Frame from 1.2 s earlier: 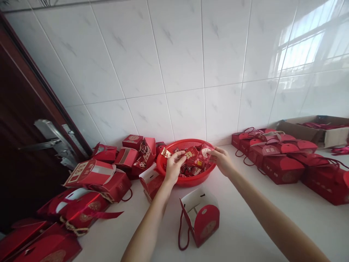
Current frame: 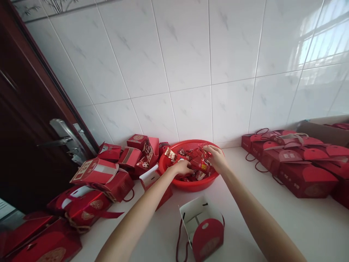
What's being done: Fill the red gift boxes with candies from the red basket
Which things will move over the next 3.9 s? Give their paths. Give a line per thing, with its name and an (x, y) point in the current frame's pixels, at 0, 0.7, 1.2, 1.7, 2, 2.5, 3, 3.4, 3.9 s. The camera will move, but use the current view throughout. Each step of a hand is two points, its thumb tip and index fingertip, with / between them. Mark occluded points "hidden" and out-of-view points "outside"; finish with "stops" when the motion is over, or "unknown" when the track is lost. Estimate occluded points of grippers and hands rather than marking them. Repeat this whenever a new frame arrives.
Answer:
bunch of red wrapped candies: (206, 152) (202, 152) (207, 151) (207, 152) (206, 152) (206, 153) (204, 154) (203, 154) (200, 157)
left hand: (193, 174)/(192, 171) (198, 148)/(199, 148) (183, 169)/(176, 165) (188, 172)/(188, 169) (188, 156)/(190, 153) (189, 156)/(188, 150) (181, 152)/(184, 149) (189, 148)/(194, 153) (202, 149)/(205, 157)

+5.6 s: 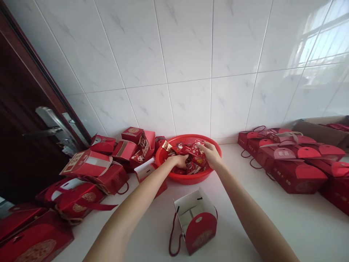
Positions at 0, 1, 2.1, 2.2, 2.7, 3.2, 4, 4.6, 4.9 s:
bunch of red wrapped candies: (198, 150) (198, 150) (201, 147) (201, 147) (200, 148) (198, 150) (197, 167) (194, 190) (191, 191)
left hand: (186, 170)/(191, 159) (190, 173)/(198, 163) (189, 164)/(195, 157) (187, 158)/(192, 152) (184, 150)/(183, 147) (182, 145)/(181, 147) (183, 150)/(185, 152) (188, 200)/(185, 195) (183, 207)/(171, 212)
right hand: (194, 142)/(196, 145) (194, 142)/(196, 145) (200, 138)/(202, 144) (201, 138)/(203, 144) (199, 139)/(200, 144) (197, 140)/(197, 145) unknown

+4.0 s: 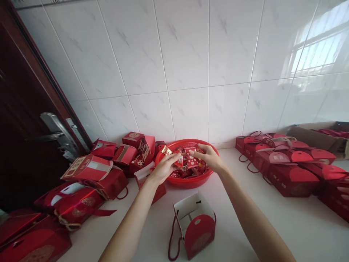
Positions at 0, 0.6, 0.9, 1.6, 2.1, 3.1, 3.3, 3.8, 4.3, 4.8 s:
red gift box with gold emblem and cord handles: (196, 227) (196, 227) (196, 227) (191, 211) (191, 210) (192, 213) (192, 215) (196, 217) stops
bunch of red wrapped candies: (195, 171) (193, 192) (190, 194) (186, 186) hidden hidden hidden hidden hidden hidden
left hand: (182, 154)/(184, 157) (187, 202)/(184, 198) (182, 210)/(171, 215) (171, 203)/(178, 199) (171, 203)/(184, 191) (179, 202)/(187, 184) (186, 201)/(189, 178) (187, 205)/(191, 200) (188, 211)/(191, 202) (182, 205)/(183, 194)

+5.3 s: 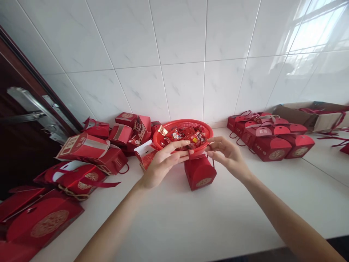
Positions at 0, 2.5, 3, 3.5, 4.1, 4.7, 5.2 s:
red gift box with gold emblem and cord handles: (200, 172) hidden (300, 149) stops
red gift box with white characters and label: (84, 148) (84, 148) (84, 148) (86, 149) (79, 141) (190, 176) (190, 177)
left hand: (180, 153)/(190, 143) (175, 185)/(177, 186) (109, 172)/(110, 168) (69, 163)/(73, 159) (57, 135)/(56, 131) (179, 167)/(188, 156) (169, 178)/(178, 160)

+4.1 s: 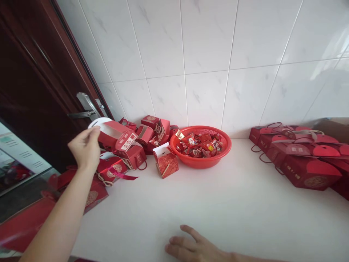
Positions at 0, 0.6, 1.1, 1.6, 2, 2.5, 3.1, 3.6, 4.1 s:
red gift box with white characters and label: (113, 136) (202, 184) (202, 185) (201, 188) stops
long pink and white candy packet: hidden hidden hidden hidden hidden hidden (198, 136) (211, 131) (212, 129)
left hand: (100, 130)/(100, 127) (191, 174)/(201, 163) (181, 182)/(192, 166) (191, 152)/(196, 150) (200, 161)/(208, 153) (198, 161)/(201, 159) (206, 146)/(207, 145) (208, 142)/(200, 148) (196, 135)/(201, 139)
right hand: outside/(165, 253) (204, 186)/(199, 192) (223, 180)/(215, 171) (220, 144)/(220, 147) (209, 138)/(208, 139) (204, 154)/(207, 151) (205, 139)/(203, 141) (210, 135)/(213, 138) (210, 135)/(211, 135)

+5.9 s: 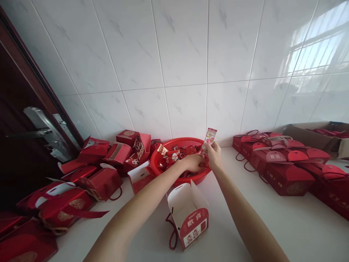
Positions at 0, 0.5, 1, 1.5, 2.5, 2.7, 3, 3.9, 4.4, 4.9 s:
small dark wrapped candy: hidden hidden hidden hidden hidden hidden hidden (184, 146) (195, 144) (195, 144)
left hand: (203, 170)/(204, 170) (181, 159)/(184, 158) (191, 162)/(196, 166) (196, 177)/(199, 162) (192, 178)/(200, 176) (196, 170)/(194, 171) (191, 158)/(190, 160) (187, 149)/(185, 149) (191, 146)/(190, 148) (195, 148)/(192, 146)
right hand: (205, 141)/(207, 145) (203, 143)/(206, 146) (202, 144)/(205, 148) (202, 145)/(205, 147) (201, 145)/(204, 148) (201, 145)/(205, 148) (201, 145)/(204, 148) (201, 145)/(202, 146) (199, 144)/(199, 145) (198, 145)/(199, 145)

